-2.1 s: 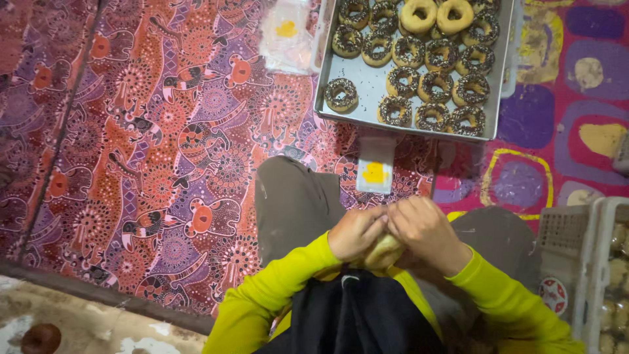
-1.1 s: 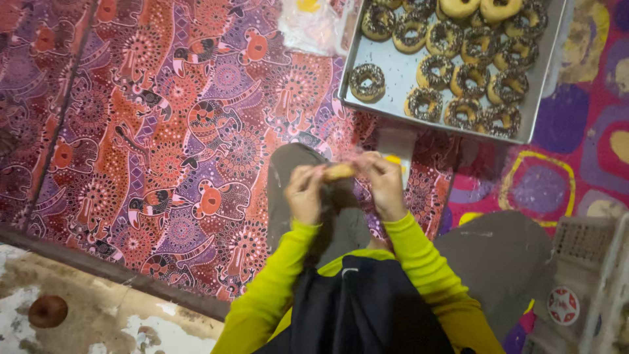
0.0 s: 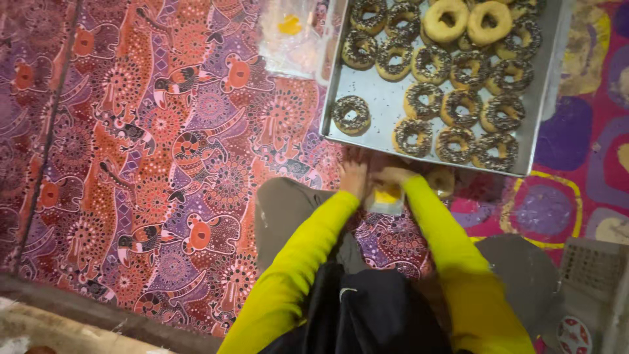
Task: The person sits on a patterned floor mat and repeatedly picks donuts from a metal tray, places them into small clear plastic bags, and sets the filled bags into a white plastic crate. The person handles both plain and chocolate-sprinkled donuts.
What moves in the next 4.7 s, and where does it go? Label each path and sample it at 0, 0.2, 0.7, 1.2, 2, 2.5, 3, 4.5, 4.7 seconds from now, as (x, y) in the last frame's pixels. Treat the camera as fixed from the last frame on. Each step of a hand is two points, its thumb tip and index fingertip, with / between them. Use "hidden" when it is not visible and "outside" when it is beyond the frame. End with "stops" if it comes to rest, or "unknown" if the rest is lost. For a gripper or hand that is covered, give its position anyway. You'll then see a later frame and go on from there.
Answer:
chocolate-sprinkled donut: (351, 115) (351, 115) (381, 160) (374, 189) (400, 286) (362, 252) (401, 188) hidden (465, 200)
chocolate-sprinkled donut: (412, 138) (412, 138) (412, 138) (412, 138) (412, 138) (412, 138) (412, 138) (426, 222) (408, 210)
clear bag with yellow logo: (386, 193) (351, 193) (324, 170) (370, 199) (403, 296) (365, 255) (404, 190) hidden (465, 200)
clear bag with yellow logo: hidden (387, 190) (387, 190) (387, 190) (387, 190) (387, 190) (387, 190) (368, 188) (391, 207)
left hand: (380, 181)/(367, 150) (339, 185)/(347, 178) (308, 161)/(332, 153) (366, 185)/(375, 167) (408, 291)/(418, 283) (344, 241)/(346, 235) (361, 231)/(348, 208) (348, 169)/(368, 163) (379, 185)/(389, 177)
right hand: (371, 171)/(374, 160) (362, 226)/(352, 212) (383, 182)/(429, 110) (392, 226)/(430, 194) (478, 236)/(477, 216) (377, 239)/(369, 233) (413, 196)/(417, 191) (405, 230)/(463, 184) (398, 235)/(454, 187)

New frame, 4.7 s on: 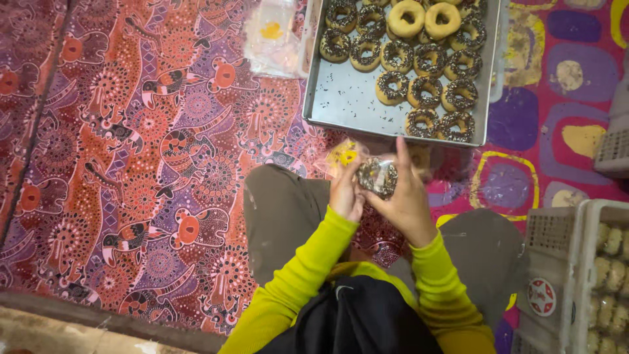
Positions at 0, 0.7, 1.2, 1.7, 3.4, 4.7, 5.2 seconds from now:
chocolate-sprinkled donut: (376, 177) (397, 204) (351, 204) (310, 205) hidden hidden hidden
chocolate-sprinkled donut: (392, 88) (392, 88) (392, 88) (392, 88) (392, 88) (392, 88) (399, 128)
clear bag with yellow logo: (358, 164) (390, 194) (347, 200) (308, 205) hidden hidden hidden
clear bag with yellow logo: hidden hidden (370, 177) (370, 177) (370, 177) (344, 162) (344, 140)
left hand: (351, 160)/(360, 153) (386, 184)/(392, 177) (386, 225)/(399, 232) (295, 215)/(295, 213) (325, 178)/(320, 164) (326, 156)/(332, 153) (327, 137)/(350, 130)
right hand: (368, 196)/(408, 142) (410, 190)/(406, 180) (421, 245)/(414, 210) (333, 207)/(328, 204) (556, 229)/(553, 216) (351, 188)/(354, 158) (389, 151)/(443, 88)

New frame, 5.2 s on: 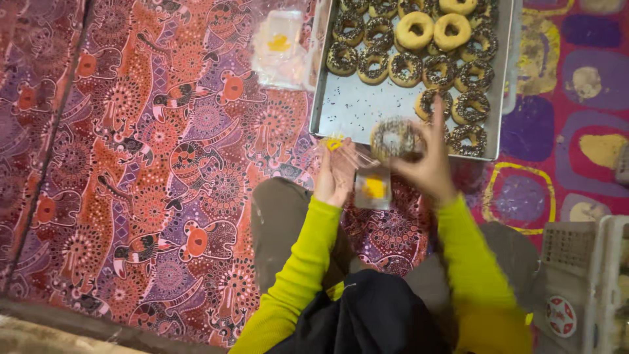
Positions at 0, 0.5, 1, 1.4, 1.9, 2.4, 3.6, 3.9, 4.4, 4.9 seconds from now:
chocolate-sprinkled donut: (395, 141) (365, 166) (401, 243) (344, 230) (290, 219) (415, 177) (421, 182) stops
chocolate-sprinkled donut: (471, 108) (471, 108) (471, 108) (471, 108) (471, 108) (471, 108) (471, 108) (471, 108) (436, 111) (406, 182)
chocolate-sprinkled donut: (467, 141) (467, 141) (467, 141) (467, 141) (467, 141) (467, 141) (467, 141) (469, 143) (389, 132) (389, 132)
clear bag with yellow logo: (342, 151) (367, 170) (403, 242) (343, 229) (290, 218) (415, 177) (421, 182) stops
clear bag with yellow logo: (374, 187) (374, 187) (374, 187) (374, 187) (374, 187) (374, 187) (351, 184) (327, 181) (321, 177) (372, 167)
left hand: (325, 148)/(348, 140) (373, 165)/(376, 157) (395, 214)/(404, 210) (396, 275)/(403, 272) (278, 239)/(279, 237) (345, 197)/(339, 182) (335, 169)/(349, 167) (322, 172)/(334, 168) (315, 172)/(330, 165) (359, 165)/(376, 155)
right hand: (385, 163)/(439, 101) (388, 195)/(420, 165) (418, 222)/(409, 205) (409, 249)/(405, 239) (313, 228)/(314, 228) (408, 181)/(416, 181) (358, 231)/(353, 200) (472, 134)/(491, 140) (426, 129)/(459, 82) (394, 205)/(458, 160)

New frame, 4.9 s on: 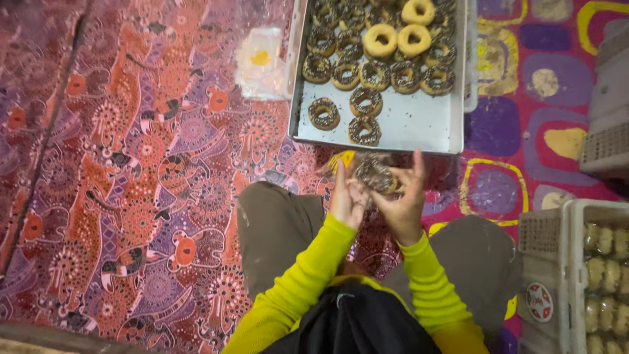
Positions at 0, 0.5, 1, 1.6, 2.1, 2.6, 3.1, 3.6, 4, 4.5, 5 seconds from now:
chocolate-sprinkled donut: (376, 175) (356, 177) (368, 194) (368, 194) (368, 194) (368, 194) (368, 194) (371, 195) (358, 209) (381, 266) (374, 228)
clear bag with yellow logo: (349, 167) (353, 175) (366, 194) (366, 194) (366, 194) (366, 194) (366, 194) (369, 195) (358, 209) (382, 260) (375, 225)
left hand: (336, 165)/(351, 156) (353, 173)/(362, 168) (349, 212)/(335, 185) (355, 241)/(361, 221) (355, 237)/(362, 221) (357, 241)/(358, 223) (356, 231)/(356, 222) (353, 221)/(353, 210) (372, 231)/(344, 196) (365, 224)/(374, 222) (358, 269)/(370, 272)
right hand: (368, 199)/(420, 152) (382, 195)/(385, 171) (386, 218)/(389, 221) (372, 224)/(380, 223) (367, 230)/(374, 209) (372, 217)/(379, 196) (397, 202)/(405, 200) (369, 209)/(373, 194) (369, 196)/(372, 198) (387, 236)/(385, 221) (370, 292)/(358, 264)

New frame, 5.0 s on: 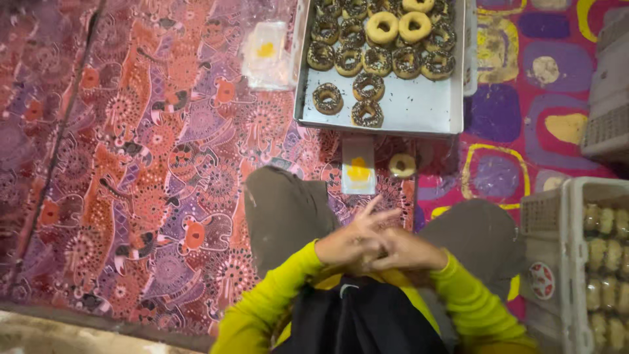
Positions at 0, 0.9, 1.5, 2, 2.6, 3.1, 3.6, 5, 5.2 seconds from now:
chocolate-sprinkled donut: (377, 193) (371, 167) (399, 159) stops
chocolate-sprinkled donut: (327, 98) (327, 98) (327, 98) (327, 98) (327, 98) (343, 134) (339, 180) (366, 243) (365, 252)
clear bag with yellow logo: (378, 189) (371, 167) (399, 159) stops
clear bag with yellow logo: (358, 168) (358, 168) (357, 173) (320, 178) (301, 170) (311, 156) (333, 177) (364, 245) (363, 255)
left hand: (362, 239)/(373, 242) (329, 213)/(324, 198) (353, 143)/(350, 126) (313, 171)/(329, 169) (293, 164)/(310, 160) (296, 153)/(309, 143) (337, 165)/(339, 160) (362, 213)/(368, 215) (366, 223)/(370, 224)
right hand: (374, 261)/(362, 236) (380, 182)/(383, 179) (349, 163)/(353, 149) (327, 211)/(318, 186) (348, 109)/(358, 69) (340, 150)/(361, 98) (343, 204)/(368, 152) (370, 222)/(363, 208) (372, 223)/(376, 217)

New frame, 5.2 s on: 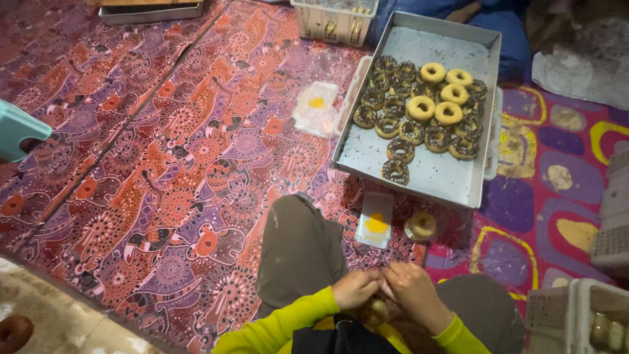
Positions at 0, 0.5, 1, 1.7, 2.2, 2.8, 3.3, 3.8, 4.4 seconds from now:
chocolate-sprinkled donut: (422, 225) (422, 225) (422, 225) (422, 225) (422, 225) (422, 225) (422, 225) (455, 260) (508, 315)
chocolate-sprinkled donut: (372, 311) (347, 287) (350, 286) (337, 275) (335, 288) (291, 248) (318, 259) (408, 253) (478, 322)
clear bag with yellow logo: (422, 225) (422, 225) (422, 225) (422, 225) (422, 225) (422, 225) (422, 225) (455, 260) (508, 315)
clear bag with yellow logo: (372, 308) (347, 283) (350, 281) (337, 272) (335, 285) (291, 248) (318, 259) (408, 255) (480, 322)
left hand: (378, 281)/(381, 284) (349, 264)/(359, 264) (340, 249)/(355, 246) (321, 246)/(336, 249) (321, 252)/(335, 256) (282, 265)/(283, 262) (303, 267)/(304, 259) (386, 244)/(381, 242) (395, 297)/(399, 286)
right hand: (385, 279)/(390, 273) (386, 280)/(384, 249) (359, 263)/(356, 246) (414, 241)/(400, 243) (382, 250)/(385, 239) (312, 255)/(309, 253) (330, 257)/(331, 246) (418, 252)/(422, 249) (479, 327)/(524, 309)

